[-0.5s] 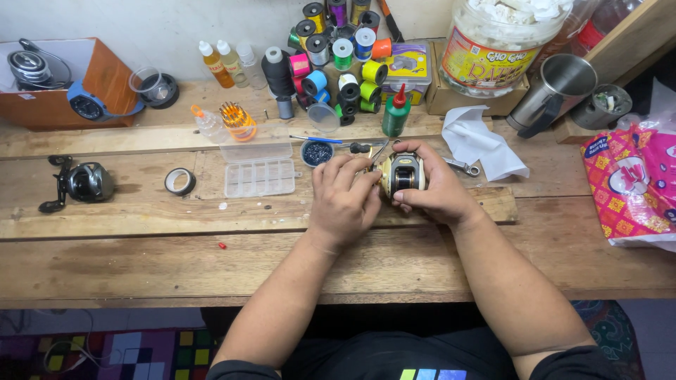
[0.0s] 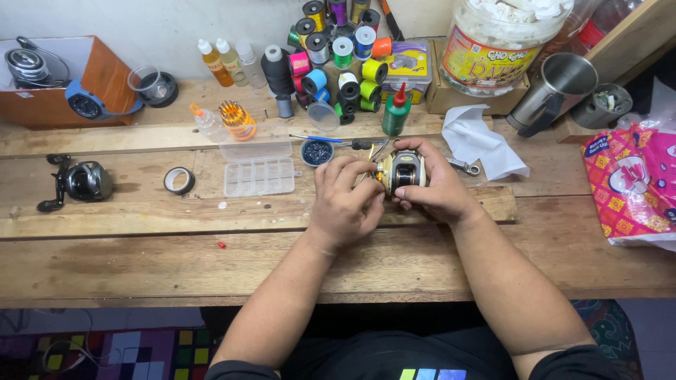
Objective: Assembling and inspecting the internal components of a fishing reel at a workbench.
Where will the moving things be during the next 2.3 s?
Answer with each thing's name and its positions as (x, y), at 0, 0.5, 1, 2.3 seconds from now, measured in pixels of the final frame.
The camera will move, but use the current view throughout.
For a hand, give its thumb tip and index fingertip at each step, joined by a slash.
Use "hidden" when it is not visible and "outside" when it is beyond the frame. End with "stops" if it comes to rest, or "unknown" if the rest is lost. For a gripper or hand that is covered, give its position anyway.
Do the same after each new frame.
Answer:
left hand: (379, 194)/(378, 190) (373, 188)/(375, 182) (375, 189)/(375, 176) (372, 192)/(375, 174)

